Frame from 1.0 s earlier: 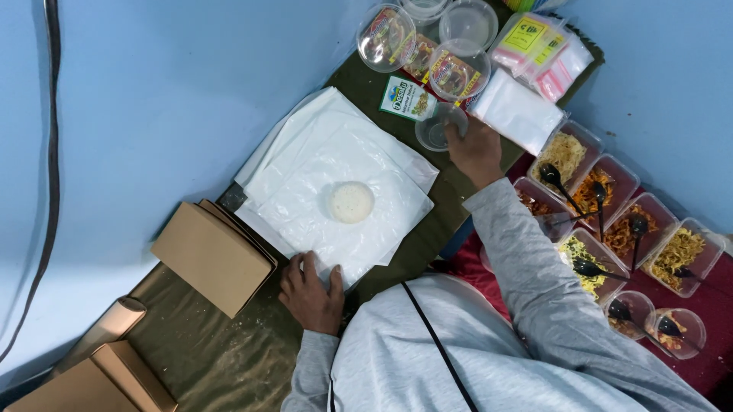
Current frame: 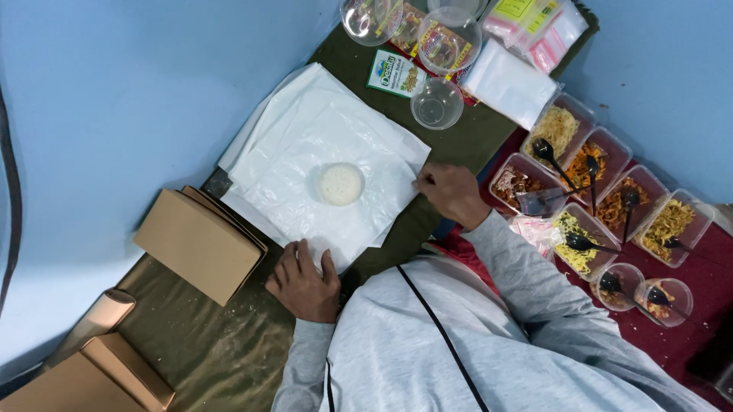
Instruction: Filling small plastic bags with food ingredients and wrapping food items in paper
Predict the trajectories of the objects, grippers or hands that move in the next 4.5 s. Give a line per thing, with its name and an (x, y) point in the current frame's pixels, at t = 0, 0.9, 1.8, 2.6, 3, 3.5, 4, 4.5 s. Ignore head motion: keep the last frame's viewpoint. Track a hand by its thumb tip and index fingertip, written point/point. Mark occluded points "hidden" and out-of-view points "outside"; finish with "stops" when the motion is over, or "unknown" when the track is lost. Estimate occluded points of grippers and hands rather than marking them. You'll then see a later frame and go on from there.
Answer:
white wrapping paper sheet: (333, 179) (331, 180) (326, 181) (322, 173) (322, 171) (321, 173) (317, 176) (316, 178)
left hand: (328, 249)/(303, 241) (342, 248)/(339, 245) (317, 229)/(294, 225) (287, 221)/(295, 228) (287, 219)/(294, 231) (305, 228)/(276, 231) (385, 207)/(363, 182) (381, 203)/(348, 178)
right hand: (416, 177)/(419, 177) (407, 170)/(396, 165) (377, 161)/(373, 152) (361, 139)/(365, 143) (361, 134)/(374, 146) stops

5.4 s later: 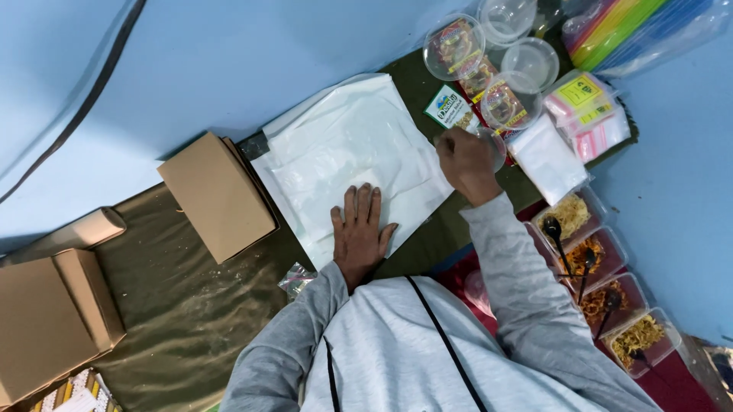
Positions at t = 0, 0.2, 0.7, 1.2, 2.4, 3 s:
right hand: (438, 139)/(439, 138) (427, 169)/(435, 167) (426, 174)/(427, 174) (424, 166)/(428, 169) (403, 152)/(405, 151) (388, 135)/(392, 131)

